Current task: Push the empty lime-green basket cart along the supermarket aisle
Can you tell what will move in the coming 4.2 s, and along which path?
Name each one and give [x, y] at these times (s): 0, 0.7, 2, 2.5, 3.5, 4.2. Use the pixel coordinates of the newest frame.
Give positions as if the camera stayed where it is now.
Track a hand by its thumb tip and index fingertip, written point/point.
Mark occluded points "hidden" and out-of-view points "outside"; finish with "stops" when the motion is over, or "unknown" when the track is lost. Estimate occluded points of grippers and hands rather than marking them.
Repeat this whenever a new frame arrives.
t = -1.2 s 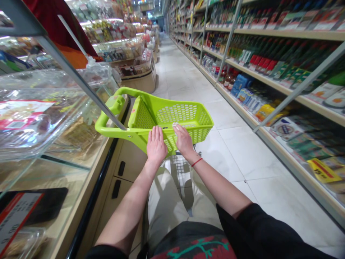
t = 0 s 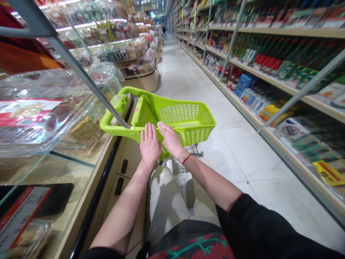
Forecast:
small white wipe: [160, 124] [160, 126] [167, 126] [171, 126] [180, 126] [197, 124]
left hand: [158, 142]/[153, 125] [158, 141]/[153, 126] [158, 142]/[153, 126] [159, 142]/[153, 126] [174, 142]/[172, 127] [175, 143]/[174, 127]
right hand: [167, 135]/[157, 125] [165, 135]/[156, 124] [173, 136]/[163, 126] [175, 136]/[166, 125] [185, 134]/[177, 125] [201, 135]/[193, 124]

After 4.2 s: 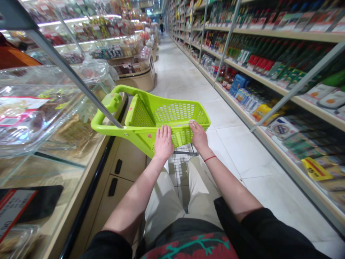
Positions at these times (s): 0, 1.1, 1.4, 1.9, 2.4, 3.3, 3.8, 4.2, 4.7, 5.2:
small white wipe: [191, 123] [182, 124] [194, 123] [188, 124] [205, 122] [201, 123] [196, 123] [197, 123] [206, 123] [192, 124]
left hand: [170, 142]/[169, 127] [170, 143]/[171, 127] [170, 143]/[170, 127] [170, 143]/[170, 127] [170, 143]/[170, 127] [170, 143]/[170, 128] [169, 143]/[169, 128] [178, 143]/[180, 126] stops
right hand: [195, 134]/[187, 123] [187, 134]/[178, 126] [201, 134]/[191, 124] [195, 135]/[186, 124] [208, 131]/[202, 121] [203, 135]/[198, 122] [201, 135]/[193, 124] [199, 135]/[192, 124] [210, 134]/[203, 123] [198, 136]/[189, 125]

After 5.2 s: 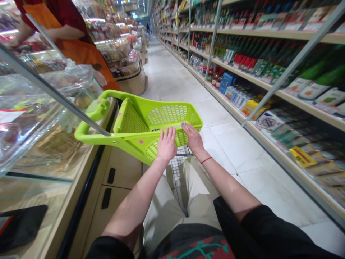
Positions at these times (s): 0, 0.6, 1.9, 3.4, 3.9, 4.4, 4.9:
small white wipe: [184, 124] [192, 123] [195, 125] [153, 132] [168, 131] [145, 133] [156, 133]
left hand: [173, 145]/[174, 129] [173, 145]/[174, 129] [173, 146]/[173, 129] [151, 149]/[144, 131] [151, 148]/[142, 131] [142, 147]/[130, 131] [140, 148]/[128, 131]
right hand: [191, 136]/[181, 126] [194, 134]/[189, 123] [200, 132]/[193, 124] [161, 141]/[149, 131] [173, 136]/[165, 128] [154, 139]/[142, 131] [161, 138]/[152, 129]

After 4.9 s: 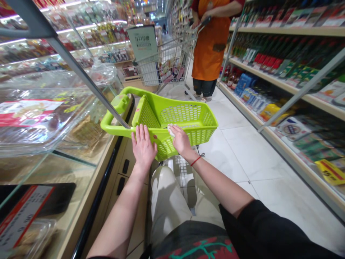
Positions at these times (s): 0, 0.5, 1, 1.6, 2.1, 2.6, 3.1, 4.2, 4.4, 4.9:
small white wipe: [170, 129] [152, 129] [161, 129] [164, 129] [149, 129] [173, 130] [162, 130] [181, 129] [187, 129] [171, 129]
left hand: [154, 143]/[145, 126] [152, 143]/[144, 126] [153, 143]/[144, 127] [152, 143]/[144, 126] [152, 143]/[144, 126] [153, 143]/[144, 126] [152, 143]/[144, 126] [166, 144]/[162, 128] stops
right hand: [175, 135]/[167, 126] [159, 136]/[148, 127] [166, 136]/[157, 126] [172, 137]/[162, 126] [155, 137]/[146, 126] [179, 137]/[170, 126] [171, 138]/[158, 128] [187, 135]/[178, 128] [192, 136]/[184, 126] [176, 137]/[167, 127]

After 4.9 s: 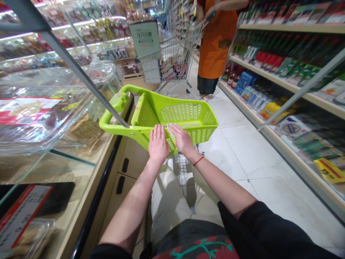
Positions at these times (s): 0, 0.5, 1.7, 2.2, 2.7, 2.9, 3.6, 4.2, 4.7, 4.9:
small white wipe: [170, 128] [195, 127] [178, 128] [203, 126] [184, 128] [199, 127] [181, 128] [184, 128] [191, 129] [205, 126]
right hand: [176, 136]/[167, 126] [200, 135]/[192, 124] [183, 136]/[175, 126] [208, 135]/[200, 125] [191, 136]/[181, 127] [205, 136]/[197, 126] [188, 136]/[179, 127] [188, 135]/[182, 125] [196, 134]/[188, 126] [209, 133]/[201, 124]

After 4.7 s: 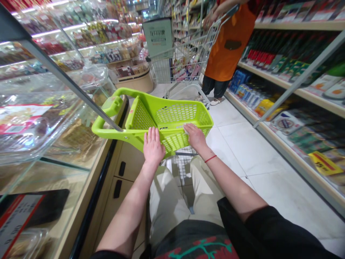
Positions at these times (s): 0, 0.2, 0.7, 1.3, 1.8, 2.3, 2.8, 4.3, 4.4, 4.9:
small white wipe: [186, 129] [200, 126] [182, 128] [205, 126] [193, 128] [193, 128] [209, 126] [190, 130] [199, 130] [185, 131]
left hand: [162, 144]/[156, 129] [162, 144]/[157, 128] [177, 142]/[175, 125] [178, 144]/[177, 127] [179, 145]/[177, 128] stops
right hand: [191, 134]/[183, 126] [204, 132]/[196, 124] [186, 133]/[179, 126] [208, 131]/[201, 123] [199, 134]/[191, 125] [198, 135]/[191, 125] [213, 134]/[206, 124] [196, 137]/[187, 128] [204, 135]/[196, 127] [191, 139]/[183, 128]

